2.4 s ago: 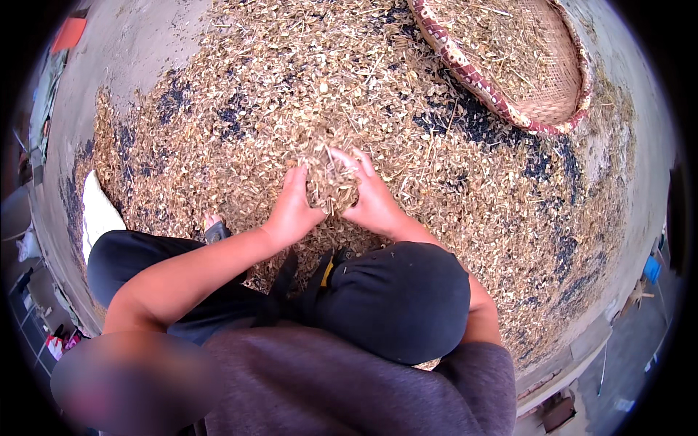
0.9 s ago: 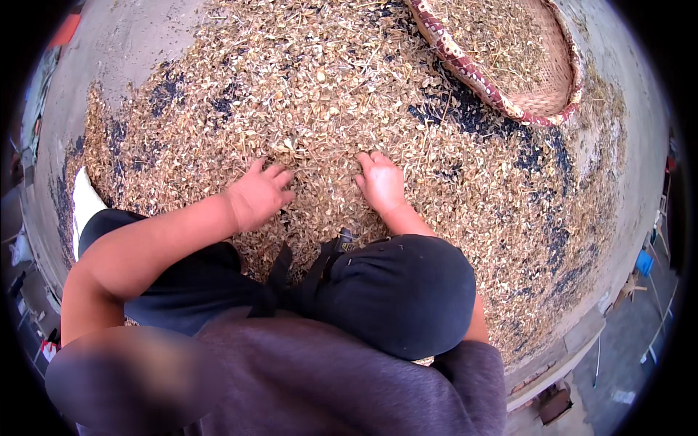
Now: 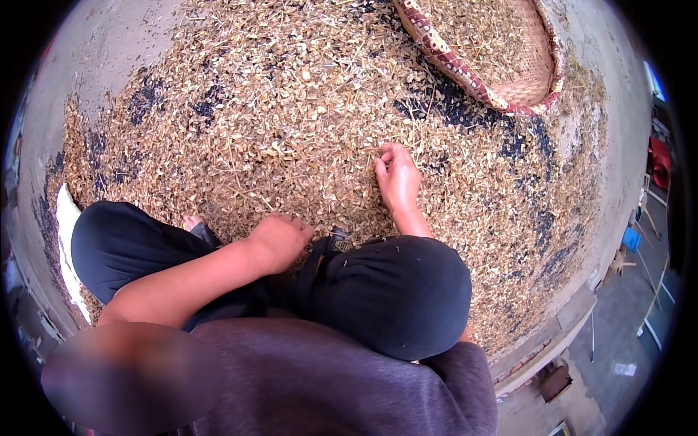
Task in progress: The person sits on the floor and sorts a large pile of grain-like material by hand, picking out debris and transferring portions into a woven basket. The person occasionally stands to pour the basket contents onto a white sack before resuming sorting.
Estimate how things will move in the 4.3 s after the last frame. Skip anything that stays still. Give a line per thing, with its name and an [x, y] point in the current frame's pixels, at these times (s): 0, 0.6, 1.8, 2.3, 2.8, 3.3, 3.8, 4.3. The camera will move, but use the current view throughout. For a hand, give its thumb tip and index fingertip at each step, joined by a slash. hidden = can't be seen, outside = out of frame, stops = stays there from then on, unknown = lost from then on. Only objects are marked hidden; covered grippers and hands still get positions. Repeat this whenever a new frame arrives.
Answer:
small dried bean pod: hidden hidden [266, 175] [284, 181] hidden hidden hidden hidden
left hand: [298, 254]/[300, 236] [296, 254]/[298, 237] [256, 178]/[256, 172] [285, 181]/[282, 182] [238, 161]/[209, 147] [296, 145]/[280, 117] [245, 177]/[238, 164] [228, 179]/[224, 171]
right hand: [379, 161]/[385, 147] [374, 170]/[373, 159] [273, 178]/[269, 163] [288, 180]/[282, 177] [301, 170]/[308, 170] [301, 141]/[299, 110] [297, 118]/[288, 107] [308, 117]/[307, 113]

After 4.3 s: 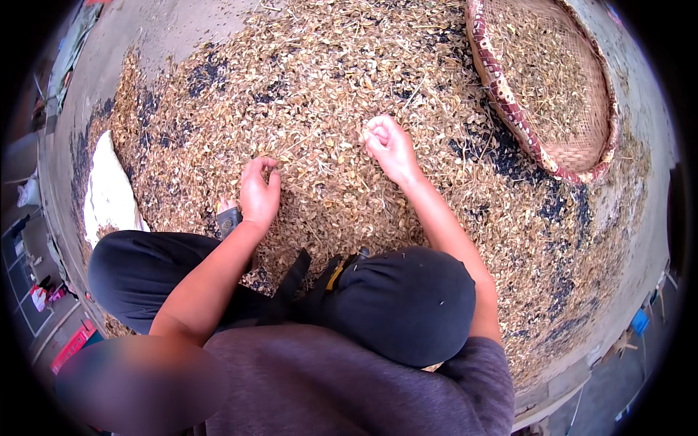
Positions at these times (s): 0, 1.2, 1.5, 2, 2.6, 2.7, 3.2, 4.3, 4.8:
pale dried bean pod: [365, 134] [384, 166] [393, 186] hidden hidden hidden hidden hidden hidden
small dried bean pod: hidden [323, 176] [337, 182] hidden hidden hidden hidden hidden hidden
handful of dried bean husks: hidden hidden hidden hidden [353, 209] [351, 205] [374, 178] hidden hidden
handful of dried bean husks: hidden hidden hidden hidden hidden hidden hidden [375, 228] [369, 209]
left hand: [273, 174]/[271, 165] [320, 167]/[319, 166] [338, 174]/[339, 170] [274, 158]/[269, 152] [320, 229]/[305, 174] [326, 227]/[309, 173] [351, 200]/[361, 137] [356, 245]/[375, 200] [354, 233]/[364, 182]
right hand: [364, 135]/[364, 131] [389, 160]/[379, 154] [395, 174]/[396, 176] [427, 112]/[437, 93] [380, 246]/[400, 196] [371, 239]/[390, 184] [372, 211]/[402, 145] [373, 260]/[389, 221] [371, 233]/[388, 182]

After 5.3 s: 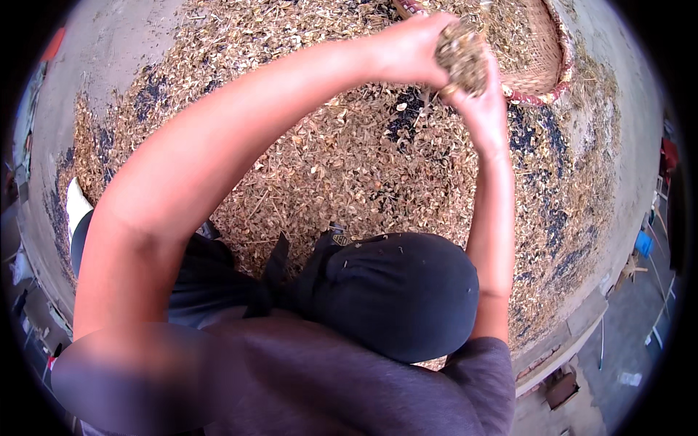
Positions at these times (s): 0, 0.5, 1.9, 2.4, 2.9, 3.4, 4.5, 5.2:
handful of dried bean husks: hidden hidden hidden hidden hidden [311, 151] [501, 16] hidden
left hand: [448, 83]/[459, 39] [299, 232]/[310, 232] [193, 102]/[175, 95] [246, 98]/[228, 83] [259, 92]/[242, 72] [305, 174]/[294, 130] [460, 6]/outside [318, 185]/[327, 152]
right hand: [435, 85]/[474, 44] [346, 220]/[321, 182] [240, 7]/outside [261, 78]/[257, 57] [342, 46]/[347, 22] [327, 176]/[321, 130] [486, 47]/[539, 35] [339, 201]/[336, 160]

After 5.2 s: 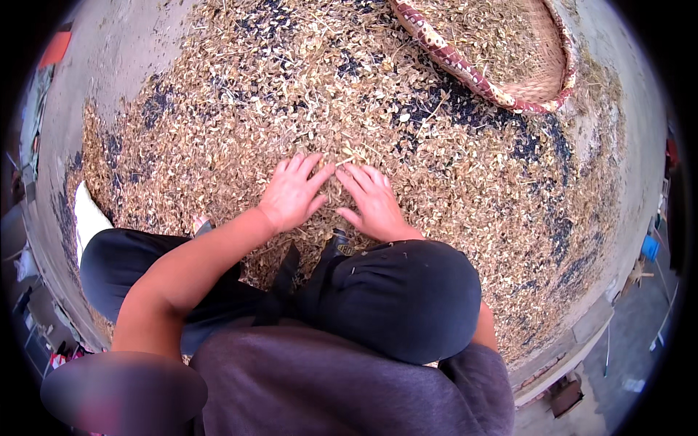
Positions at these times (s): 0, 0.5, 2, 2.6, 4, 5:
left hand: [322, 196]/[330, 163] [310, 210]/[285, 162] [302, 190]/[311, 185] [297, 156]/[306, 118] [344, 200]/[368, 174] [348, 198]/[372, 158]
right hand: [343, 212]/[340, 171] [340, 211]/[348, 156] [389, 181]/[405, 158] [414, 164]/[426, 148] [377, 209]/[384, 184] [374, 215]/[405, 170]

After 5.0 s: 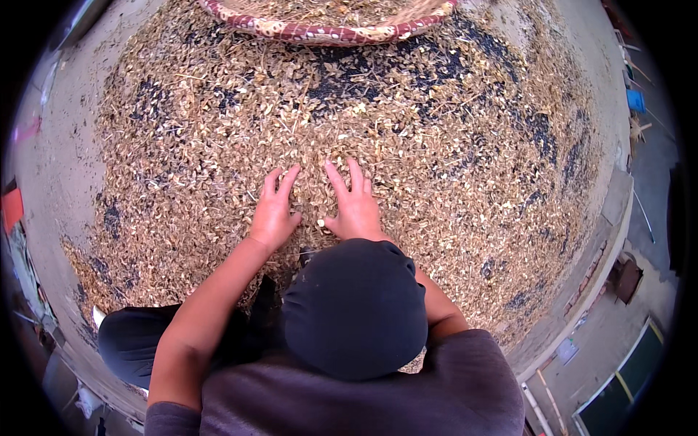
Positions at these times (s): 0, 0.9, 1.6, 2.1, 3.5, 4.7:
handful of dried bean husks: hidden [267, 175] [258, 183] outside hidden hidden
left hand: [295, 214]/[295, 167] [269, 194]/[250, 161] [239, 164]/[240, 152] outside [251, 195]/[242, 185] [225, 189]/[204, 190]
right hand: [327, 217]/[328, 161] [268, 189]/[258, 154] [270, 210]/[249, 151] [315, 36]/outside [276, 222]/[248, 177] [232, 161]/[216, 138]

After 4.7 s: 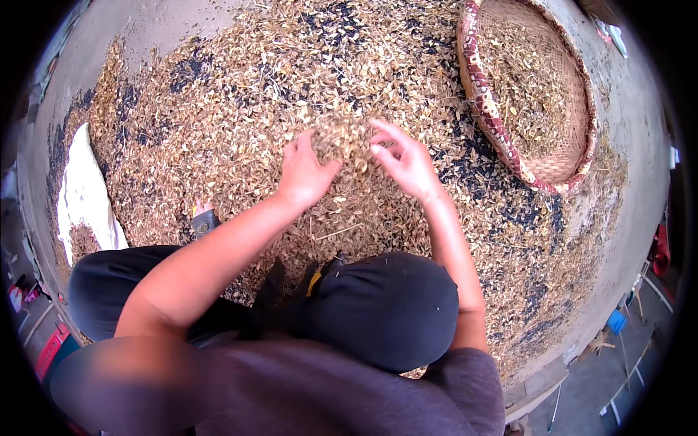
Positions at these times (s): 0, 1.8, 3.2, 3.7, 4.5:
handful of dried bean husks: hidden hidden [362, 172] [355, 160] hidden
left hand: [334, 160]/[307, 138] [259, 284]/[257, 284] [337, 146]/[336, 121] [352, 130]/[353, 123] [383, 145]/[387, 118]
right hand: [371, 152]/[371, 120] [332, 266]/[317, 259] [378, 209]/[418, 161] [339, 179]/[371, 127] [390, 159]/[408, 137]

